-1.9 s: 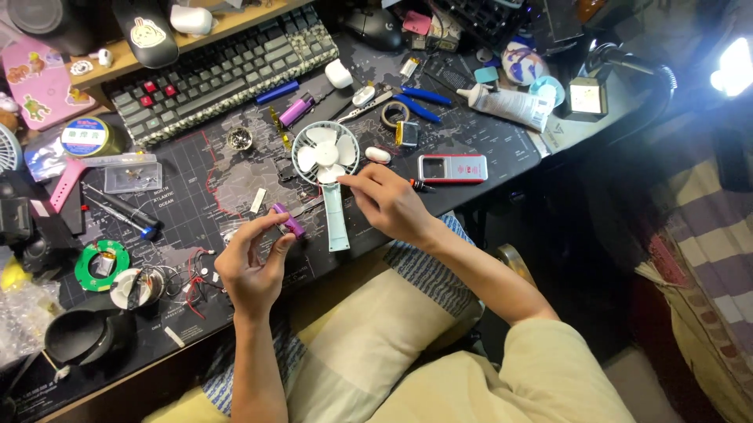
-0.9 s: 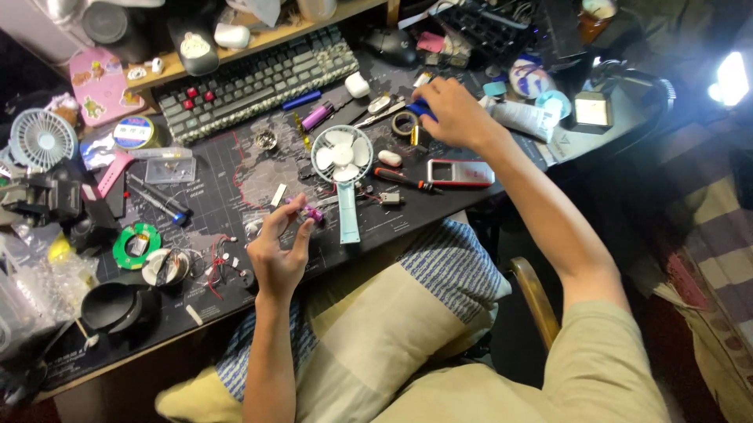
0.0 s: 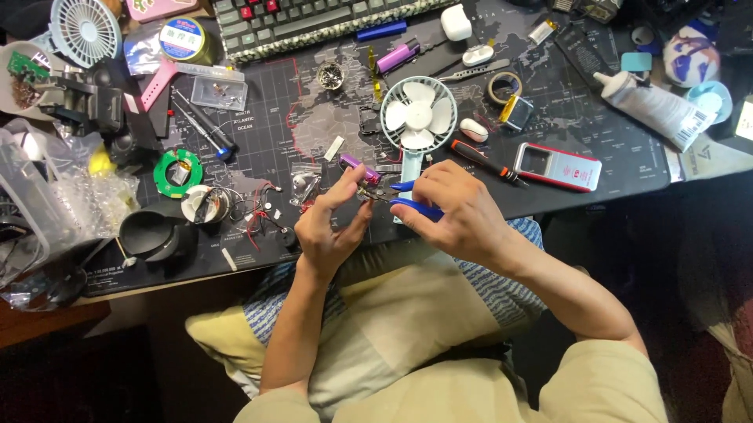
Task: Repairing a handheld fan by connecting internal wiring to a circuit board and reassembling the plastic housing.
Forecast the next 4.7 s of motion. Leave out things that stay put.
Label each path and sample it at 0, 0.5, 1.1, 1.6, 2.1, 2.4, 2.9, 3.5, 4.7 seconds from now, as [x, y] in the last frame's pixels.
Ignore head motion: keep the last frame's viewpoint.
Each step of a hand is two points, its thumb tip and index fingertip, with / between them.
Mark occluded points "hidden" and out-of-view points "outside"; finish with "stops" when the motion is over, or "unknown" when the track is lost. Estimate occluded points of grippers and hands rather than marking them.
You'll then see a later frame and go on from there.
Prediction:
blue-handled cutting pliers: [406, 199] [403, 200] [402, 205] [406, 205] [400, 208] [401, 210] [404, 209] [398, 215] [397, 215]
right hand: [396, 207]/[423, 209] [397, 209]/[424, 210] [396, 207]/[417, 220] [395, 208]/[422, 217] [390, 210]/[413, 224] [392, 213]/[416, 227] [396, 213]/[421, 223] [388, 217]/[411, 232] [388, 215]/[407, 232]

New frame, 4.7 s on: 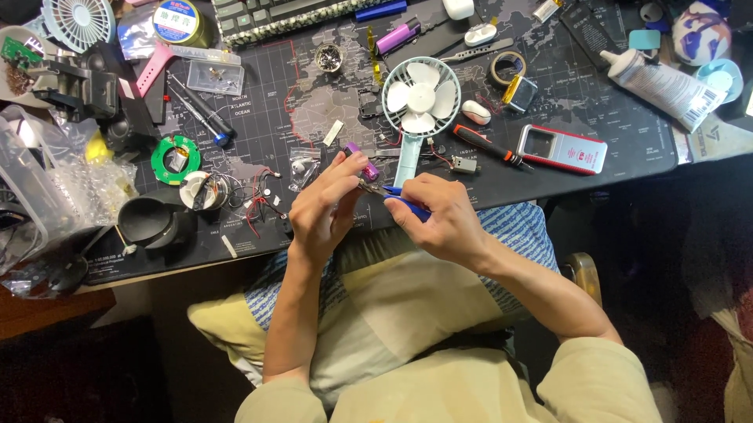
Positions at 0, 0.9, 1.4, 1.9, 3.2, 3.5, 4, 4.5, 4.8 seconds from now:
blue-handled cutting pliers: [400, 199] [402, 197] [431, 166] [372, 106] [543, 88] [549, 89] stops
small circuit board with blue LED: [361, 184] [365, 188] [362, 183] hidden [385, 172] [374, 168] [361, 170] [348, 170] [353, 171]
left hand: [367, 186]/[364, 179] [370, 188]/[364, 189] [374, 188]/[356, 186] [421, 185]/[411, 160] [388, 182]/[384, 159] [378, 176]/[377, 152] [364, 175]/[363, 151] [357, 180]/[350, 151] [361, 178]/[352, 152]
right hand: [390, 199]/[410, 216] [391, 197]/[406, 214] [414, 164]/[433, 183] [361, 111]/[389, 105] [532, 91]/[554, 101] [433, 163]/[442, 137] [424, 151]/[411, 145] [361, 161]/[353, 161] [366, 160]/[361, 164]

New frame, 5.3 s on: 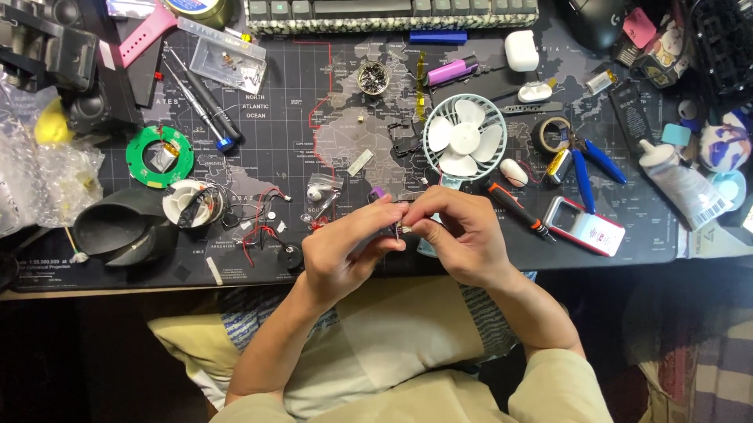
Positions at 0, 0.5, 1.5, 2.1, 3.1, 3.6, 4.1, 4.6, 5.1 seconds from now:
left hand: [410, 241]/[404, 214] [407, 239]/[405, 215] [407, 238]/[410, 217] [406, 234]/[410, 219] [397, 230]/[399, 222] [394, 233]/[397, 228] [396, 237]/[399, 225] [406, 243]/[406, 220] [405, 243]/[405, 222]

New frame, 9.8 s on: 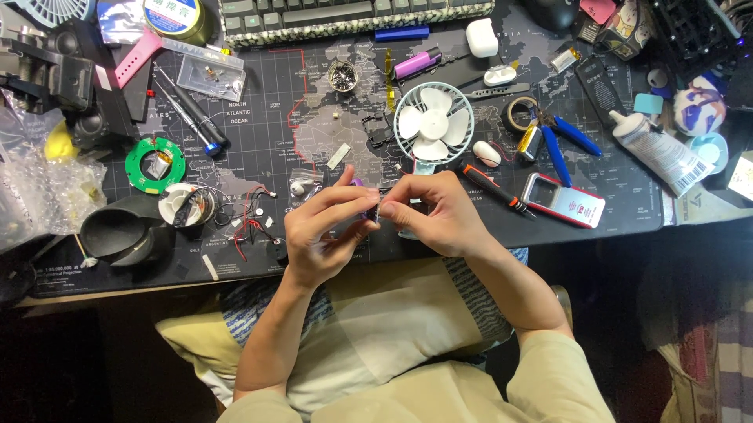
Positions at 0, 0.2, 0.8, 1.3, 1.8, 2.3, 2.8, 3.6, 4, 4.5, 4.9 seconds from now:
small circuit board with blue LED: [376, 215] [367, 212] [374, 213] [374, 213] [376, 214] [373, 211] [362, 206] [349, 204] [355, 204] stops
small silver motor with wires: hidden hidden hidden hidden hidden hidden [410, 228] [414, 198] [420, 195] stops
left hand: [379, 219]/[376, 201] [374, 218]/[371, 198] [381, 219]/[376, 200] [381, 219]/[378, 200] [381, 218]/[378, 200] [377, 216]/[373, 196] [366, 212]/[362, 192] [357, 213]/[349, 188] [360, 214]/[350, 188] stops
right hand: [379, 207]/[384, 217] [382, 205]/[386, 216] [379, 206]/[384, 217] [379, 206]/[384, 217] [380, 207]/[384, 216] [385, 201]/[374, 212] [399, 193]/[374, 197] [423, 204]/[402, 160] [438, 200]/[432, 179] [444, 200]/[443, 181] [444, 201]/[443, 182]

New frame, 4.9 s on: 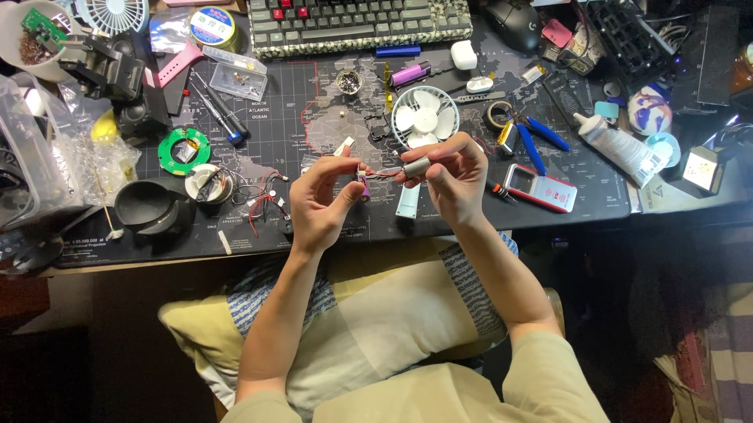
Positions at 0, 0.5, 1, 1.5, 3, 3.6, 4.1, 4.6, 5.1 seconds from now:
small circuit board with blue LED: [361, 173] [362, 176] [365, 179] [372, 184] [378, 187] stops
left hand: [365, 184]/[359, 161] [368, 187]/[358, 164] [375, 188]/[367, 167] [380, 191]/[373, 172] [381, 190]/[382, 173] stops
right hand: [434, 168]/[433, 157] [433, 158]/[434, 149] [393, 173]/[383, 170] [378, 184]/[375, 174] [385, 180]/[382, 190] stops

